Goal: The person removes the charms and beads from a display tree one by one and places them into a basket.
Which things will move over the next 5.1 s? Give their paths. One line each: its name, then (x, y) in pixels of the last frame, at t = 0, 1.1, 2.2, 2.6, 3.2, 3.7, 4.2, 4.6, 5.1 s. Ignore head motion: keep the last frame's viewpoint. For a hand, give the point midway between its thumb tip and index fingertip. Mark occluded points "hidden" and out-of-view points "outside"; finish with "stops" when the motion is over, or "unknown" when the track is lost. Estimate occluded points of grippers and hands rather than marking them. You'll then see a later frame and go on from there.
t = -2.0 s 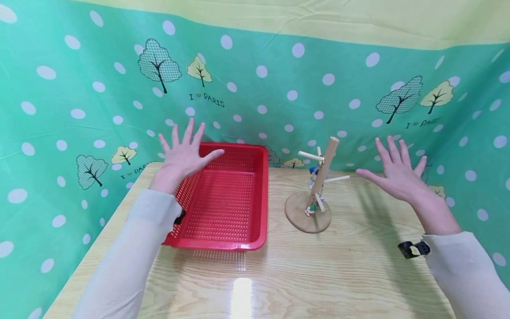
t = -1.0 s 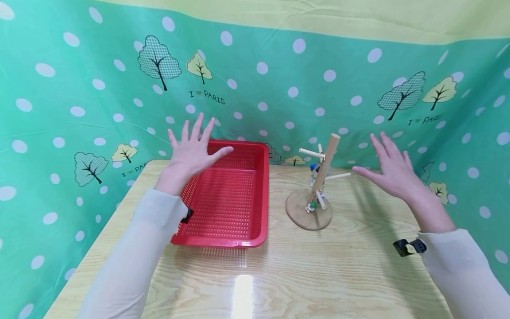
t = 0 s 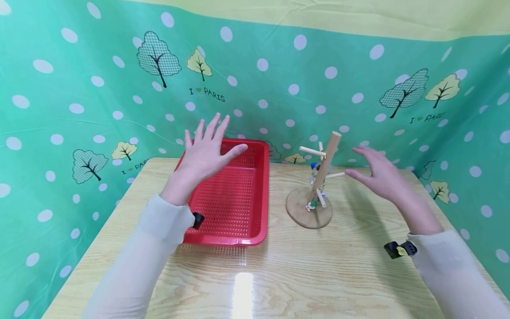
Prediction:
left hand: (233, 130) (254, 148) (281, 171) (296, 185) (321, 207) (316, 205) (315, 200) stops
right hand: (349, 159) (344, 172) stops

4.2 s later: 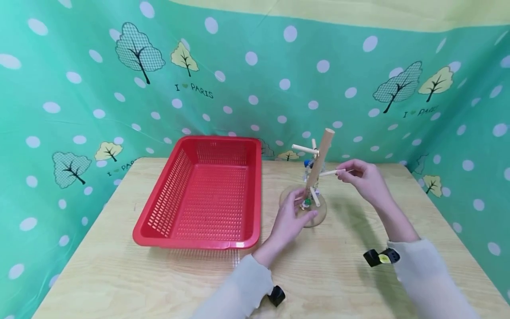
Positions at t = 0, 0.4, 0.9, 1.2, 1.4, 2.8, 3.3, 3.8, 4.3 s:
green and white figure keychain: (306, 204) (306, 204) (309, 203) (311, 211) (314, 214) (311, 231) (295, 224) (276, 193) (252, 160)
left hand: (309, 199) (310, 199) (311, 199) (312, 199) (313, 201) (318, 219) (304, 209) (281, 174) (254, 133)

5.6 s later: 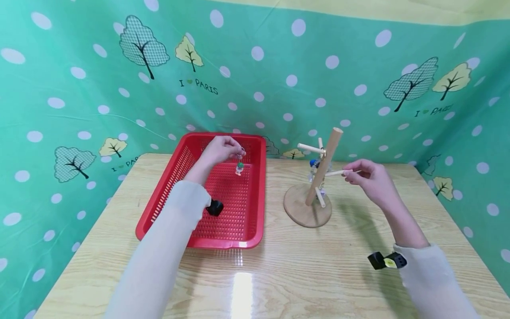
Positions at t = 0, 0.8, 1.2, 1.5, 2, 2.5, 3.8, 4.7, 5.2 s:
green and white figure keychain: (240, 167) (240, 180) stops
left hand: (238, 150) (238, 166) (233, 167) (226, 164) (230, 151) (239, 143) (264, 140) (292, 144) (306, 147)

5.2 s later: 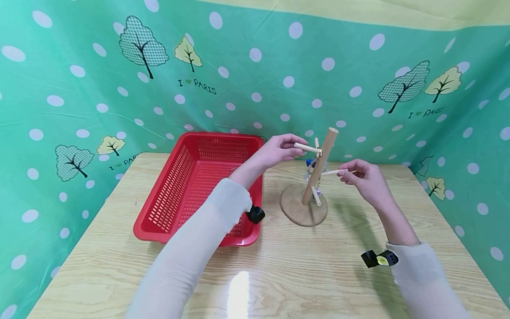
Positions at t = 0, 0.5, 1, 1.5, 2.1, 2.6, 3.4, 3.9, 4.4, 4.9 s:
blue charm keychain: (309, 162) (309, 162) (310, 161) (308, 162) (301, 165) (300, 165) (293, 159) (287, 157) (274, 155) (254, 152)
left hand: (303, 147) (311, 150) (312, 151) (312, 150) (305, 147) (302, 146) (295, 143) (288, 140) (273, 138) (251, 136)

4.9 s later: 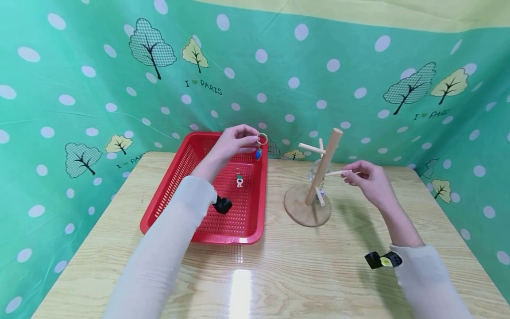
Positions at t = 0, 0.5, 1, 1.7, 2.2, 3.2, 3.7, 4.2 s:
blue charm keychain: (259, 152) (242, 166) (226, 189) (233, 185) stops
left hand: (256, 136) (238, 153) (227, 177) (224, 176) (221, 167) (240, 147) (256, 147) (263, 151)
right hand: (345, 170) (344, 171) (345, 171) (345, 170) (345, 170) (343, 171) (341, 179) (331, 190)

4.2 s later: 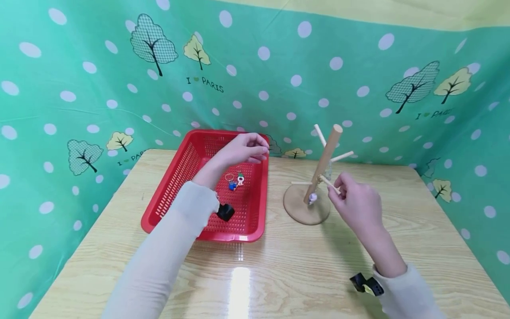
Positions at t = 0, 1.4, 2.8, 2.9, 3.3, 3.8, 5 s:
pale purple charm keychain: (313, 197) (313, 197) (313, 196) (313, 197) (314, 198) (315, 203) (323, 216)
left hand: (264, 149) (305, 177) (313, 183) (314, 183) (315, 182) (314, 184) (321, 196)
right hand: (333, 189) (350, 153) (349, 159) stops

